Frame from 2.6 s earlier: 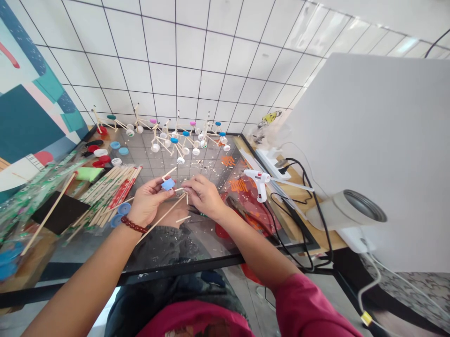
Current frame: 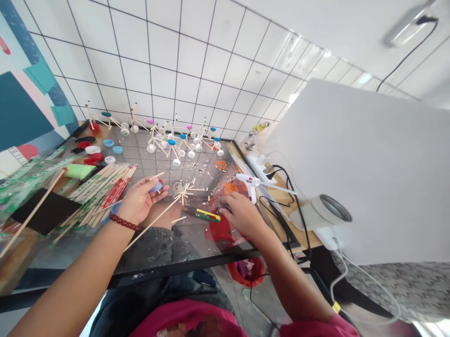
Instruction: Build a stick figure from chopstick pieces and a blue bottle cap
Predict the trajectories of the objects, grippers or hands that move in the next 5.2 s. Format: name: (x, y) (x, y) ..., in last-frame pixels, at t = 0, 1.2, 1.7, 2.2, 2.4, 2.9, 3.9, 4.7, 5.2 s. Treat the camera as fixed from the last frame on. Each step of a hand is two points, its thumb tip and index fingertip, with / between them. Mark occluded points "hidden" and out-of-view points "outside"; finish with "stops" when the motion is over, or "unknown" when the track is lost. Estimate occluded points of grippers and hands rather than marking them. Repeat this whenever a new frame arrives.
blue bottle cap with stick pieces: (156, 186) (162, 199) (165, 202) (165, 204) (168, 204) (165, 202) (162, 199) (159, 193) (163, 191)
red-handled pliers: (221, 203) (207, 202) (183, 198) (181, 199) (185, 197) (180, 191) (174, 187) (208, 195) (225, 199)
left hand: (162, 179)/(160, 177) (168, 189)/(168, 189) (176, 186)/(173, 191) (176, 190)/(172, 193) (178, 190)/(174, 192) (174, 186)/(170, 190) (170, 183)/(166, 190) (164, 177)/(160, 182) (164, 190)/(166, 178)
right hand: (222, 210)/(222, 209) (213, 219)/(205, 206) (185, 215)/(184, 207) (185, 214)/(189, 201) (190, 215)/(192, 211) (194, 206)/(191, 202) (187, 198)/(187, 199) unknown

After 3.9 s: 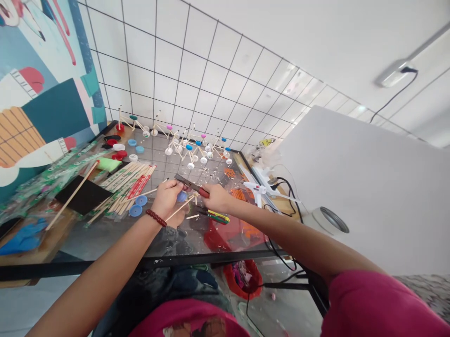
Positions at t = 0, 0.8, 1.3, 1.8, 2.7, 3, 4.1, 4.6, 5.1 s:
blue bottle cap with stick pieces: (182, 196) (181, 190) (183, 188) (179, 180) (179, 186) (179, 189) (174, 182) (183, 184) (182, 183)
red-handled pliers: (193, 186) (220, 197) (235, 203) (241, 207) (242, 200) stops
left hand: (190, 182)/(187, 188) (185, 176)/(182, 180) (184, 188)/(187, 177) (175, 177)/(179, 174) (182, 187)/(178, 183) (183, 193)/(177, 187) (184, 185)/(175, 178) (182, 190)/(184, 179) (179, 184)/(180, 176)

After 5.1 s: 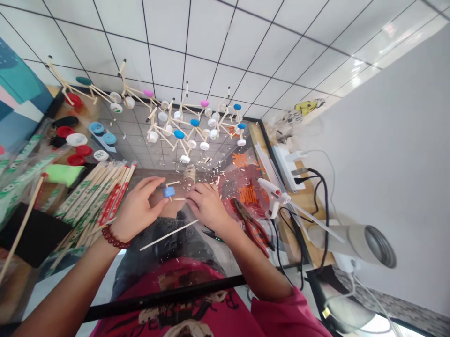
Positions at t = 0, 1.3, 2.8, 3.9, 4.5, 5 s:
blue bottle cap with stick pieces: (169, 191) (158, 184) stops
white hot glue gun: (274, 195) (239, 205) (211, 206) (208, 208) (207, 205) (204, 206)
left hand: (166, 195)/(168, 180) (163, 191)/(156, 182) (166, 194)/(160, 186) stops
right hand: (187, 198)/(185, 200) (238, 214)/(239, 206) (212, 220)/(210, 211) (211, 220)/(211, 210) stops

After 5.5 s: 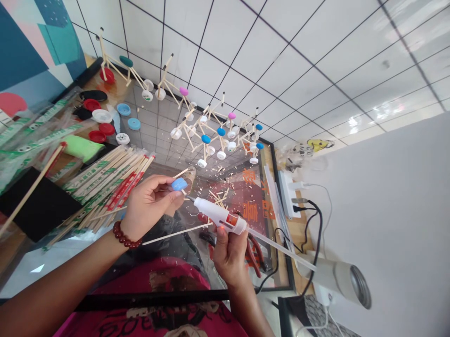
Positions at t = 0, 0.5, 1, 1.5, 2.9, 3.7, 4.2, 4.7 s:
blue bottle cap with stick pieces: (179, 183) (179, 185) (176, 183) (172, 179) (180, 188) stops
white hot glue gun: (221, 216) (223, 213) (269, 210) (286, 189) (277, 194) stops
left hand: (182, 192)/(177, 184) (180, 193)/(175, 184) (180, 192)/(170, 180) (174, 185)/(166, 175) (178, 195)/(178, 186) (179, 197)/(178, 190) stops
right hand: (219, 228)/(218, 218) (220, 226)/(221, 215) (267, 215)/(255, 211) (279, 192)/(280, 192) (199, 203)/(192, 200) (194, 200)/(185, 201) stops

